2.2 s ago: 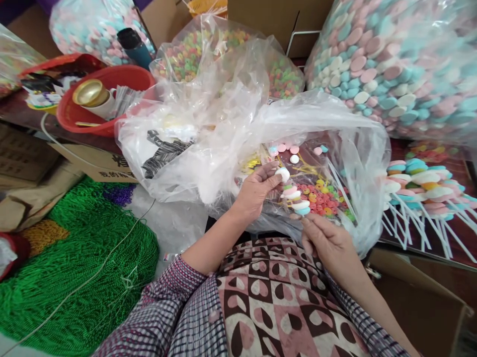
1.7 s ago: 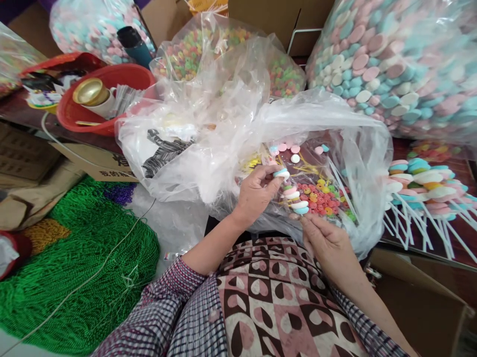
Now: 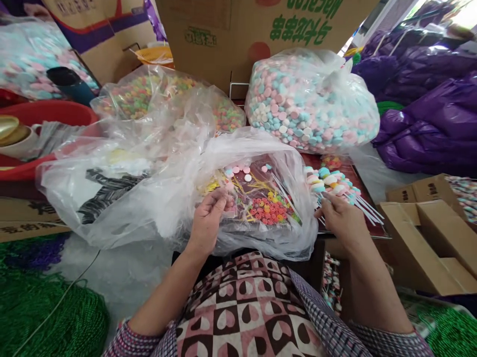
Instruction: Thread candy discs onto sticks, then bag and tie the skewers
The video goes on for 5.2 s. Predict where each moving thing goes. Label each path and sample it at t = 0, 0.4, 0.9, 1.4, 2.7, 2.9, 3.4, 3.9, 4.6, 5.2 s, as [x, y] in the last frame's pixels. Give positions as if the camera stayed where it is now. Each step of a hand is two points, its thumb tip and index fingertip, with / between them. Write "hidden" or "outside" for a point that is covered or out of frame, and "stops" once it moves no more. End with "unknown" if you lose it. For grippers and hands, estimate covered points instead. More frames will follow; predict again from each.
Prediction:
white skewer stick: hidden hidden [279, 184] [286, 174] [260, 180] [255, 181] [251, 193] [256, 189] [246, 215] [249, 208]
white candy disc: [247, 178] [247, 178] [247, 178] [247, 178] [251, 178] [243, 194] [237, 200] [232, 201] [233, 201] [251, 215]
left hand: [226, 195]/[227, 191] [227, 196]/[227, 193] [222, 202]/[224, 198] [226, 202]/[229, 198] [229, 182]/[226, 185] [234, 181]/[229, 190] [237, 191]/[235, 198] [236, 198]/[233, 195] [239, 201]/[235, 198] [252, 218]/[261, 215]
right hand: [323, 201]/[315, 201] [318, 201]/[309, 193] [283, 193]/[283, 193] [287, 186]/[286, 185] [253, 182]/[252, 182] [243, 196]/[242, 197] [241, 202]/[243, 200] [255, 207]/[248, 203] [250, 227]/[242, 230] [250, 219]/[259, 235]

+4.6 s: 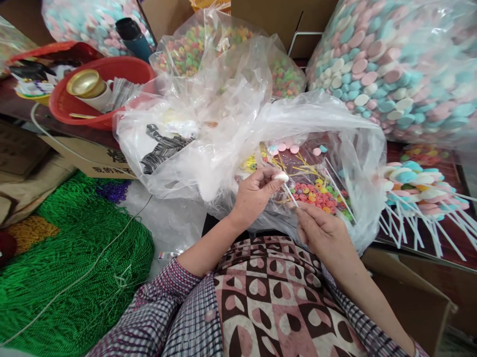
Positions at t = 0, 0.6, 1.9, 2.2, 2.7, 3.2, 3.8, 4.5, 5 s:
white skewer stick: [291, 195] [295, 189] [276, 174] [286, 174] [274, 169] [282, 172] [285, 173] [280, 185] [294, 185]
white candy disc: [281, 178] [298, 197] [276, 173] [286, 175] [274, 167] [282, 172] [284, 173] [283, 189] [295, 187]
left hand: [287, 179]/[281, 175] [298, 200]/[310, 199] [243, 189]/[244, 191] [242, 184]/[246, 184] [252, 177]/[251, 179] [261, 173]/[259, 174] [262, 170]/[263, 172] [269, 166]/[268, 167] [268, 169]/[267, 171]
right hand: [295, 209]/[282, 210] [296, 201]/[301, 220] [279, 179]/[276, 188] [288, 182]/[285, 188] [276, 176]/[273, 175] [285, 179]/[283, 182] [288, 183]/[283, 187] [283, 197]/[285, 215] [295, 195]/[293, 208]

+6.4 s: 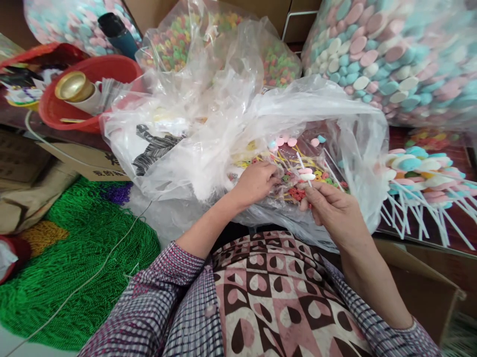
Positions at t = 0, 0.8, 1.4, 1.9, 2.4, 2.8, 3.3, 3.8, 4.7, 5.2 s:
white skewer stick: [306, 174] [286, 180] [281, 176] [279, 178] [279, 181] [284, 183] [295, 176] [278, 183] [293, 181] [318, 187]
white candy disc: [307, 177] [288, 181] [283, 176] [281, 180] [280, 183] [286, 184] [297, 179] [280, 187] [294, 184] [320, 191]
orange gummy ring: hidden hidden hidden [265, 160] [270, 163] [282, 176] [293, 170] [277, 179] [293, 177] [318, 183]
left hand: [278, 177]/[275, 180] [252, 159]/[259, 153] [254, 164]/[251, 167] [266, 162]/[265, 164] [271, 164]/[270, 165] [281, 168]/[280, 175] [256, 159]/[255, 163] [269, 162]/[269, 162] [294, 172]/[289, 177] [296, 155]/[292, 164]
right hand: [302, 186]/[303, 202] [288, 189]/[293, 207] [285, 184]/[295, 201] [282, 190]/[290, 209] [279, 191]/[286, 209] [283, 189]/[280, 199] [293, 187]/[293, 200] [279, 194]/[281, 208] [292, 187]/[285, 196] [320, 195]/[310, 205]

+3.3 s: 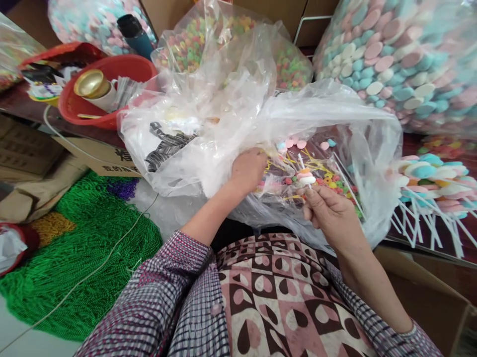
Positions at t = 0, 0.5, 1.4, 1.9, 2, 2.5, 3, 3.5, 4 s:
white skewer stick: [306, 178] [287, 184] [304, 183] [329, 190] [344, 188] [330, 188] [308, 190] [294, 190] [295, 190]
white candy disc: [307, 180] [289, 188] [304, 186] [331, 194] [345, 192] [331, 193] [310, 194] [296, 194] [297, 194]
orange gummy ring: [304, 172] [286, 180] [303, 179] [328, 186] [344, 184] [330, 185] [308, 186] [294, 187] [294, 187]
left hand: [265, 160]/[263, 164] [279, 163]/[279, 163] [305, 174]/[300, 179] [306, 157]/[302, 166] [318, 162]/[314, 168] [258, 167]/[261, 169] [247, 171]/[249, 174] [262, 163]/[263, 164] [290, 169]/[285, 169]
right hand: [304, 189]/[302, 202] [288, 195]/[289, 210] [303, 189]/[294, 198] [331, 198]/[319, 208] [342, 196]/[329, 205] [329, 198]/[323, 212] [306, 199]/[304, 212] [294, 201]/[294, 217] [297, 202]/[295, 217]

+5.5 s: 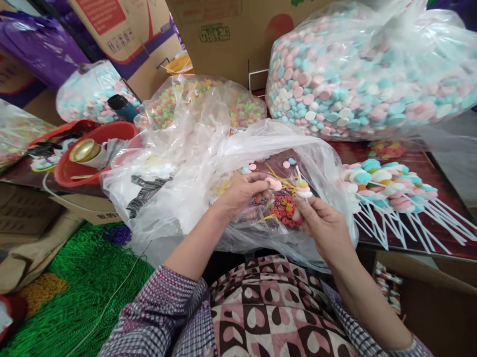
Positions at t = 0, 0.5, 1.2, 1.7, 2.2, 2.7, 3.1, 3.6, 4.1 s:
white skewer stick: [303, 188] [296, 186] [283, 194] [280, 196] [285, 194] [275, 219] [274, 219] [273, 222] [271, 213]
white candy disc: [305, 194] [297, 191] [284, 197] [281, 201] [286, 197] [278, 223] [277, 223] [276, 226] [271, 212]
pink candy disc: [277, 185] [279, 201] [268, 207] [267, 216] [269, 211] [255, 199] [258, 200] [262, 207] [259, 202]
pink candy disc: [270, 181] [267, 199] [269, 204] [265, 208] [270, 207] [256, 195] [259, 196] [263, 204] [260, 200]
orange gummy ring: [303, 187] [296, 184] [282, 191] [279, 193] [284, 191] [273, 215] [272, 216] hidden hidden
left hand: [273, 183]/[275, 184] [274, 197]/[272, 199] [272, 206]/[276, 205] [266, 199]/[266, 208] [278, 213]/[277, 213] [258, 195]/[264, 196] [260, 197]/[265, 192] [264, 208]/[268, 199] [259, 204]/[265, 195]
right hand: [295, 201]/[295, 215] [278, 201]/[286, 204] [271, 207]/[277, 211] [271, 213]/[274, 214] [275, 207]/[278, 212] [278, 235]/[270, 239] [278, 235]/[270, 236] [275, 237]/[269, 243] [279, 232]/[275, 237]

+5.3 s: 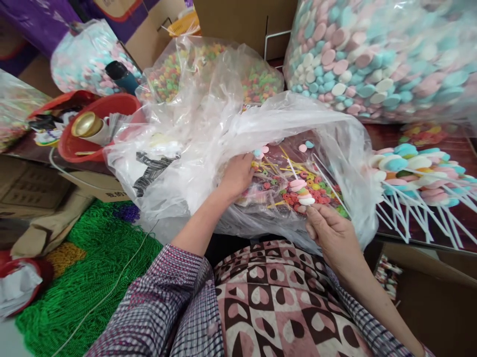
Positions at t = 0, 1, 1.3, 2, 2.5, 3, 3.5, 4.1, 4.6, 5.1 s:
white skewer stick: [301, 190] [293, 195] [291, 195] [271, 202] [272, 204] [278, 201] [270, 206] [271, 205] [302, 190] [317, 191]
white candy disc: [306, 200] [298, 206] [296, 205] [278, 211] [280, 212] [283, 210] [278, 214] [278, 214] [307, 200] [321, 200]
pink candy disc: [298, 186] [289, 190] [287, 189] [266, 198] [268, 199] [274, 196] [266, 202] [266, 200] [300, 186] [314, 186]
pink candy disc: [297, 182] [287, 187] [285, 186] [265, 195] [266, 197] [272, 193] [264, 199] [264, 197] [298, 182] [314, 183]
yellow gummy ring: hidden hidden hidden [245, 180] [249, 181] [261, 175] [249, 186] [253, 187] [297, 175] [314, 175]
left hand: [251, 167]/[253, 164] [257, 171]/[258, 172] [253, 172]/[251, 170] [245, 178]/[240, 177] [249, 182]/[247, 180] [243, 177]/[241, 180] [245, 180]/[240, 180] [254, 186]/[248, 185] [272, 160]/[276, 160] [262, 153]/[262, 152]
right hand: [306, 206]/[304, 220] [297, 212]/[292, 218] [295, 210]/[289, 216] [281, 219]/[277, 228] [281, 219]/[275, 226] [282, 217]/[281, 225] [277, 221]/[274, 226] [277, 219]/[273, 224] [303, 206]/[302, 221] [319, 206]/[313, 217]

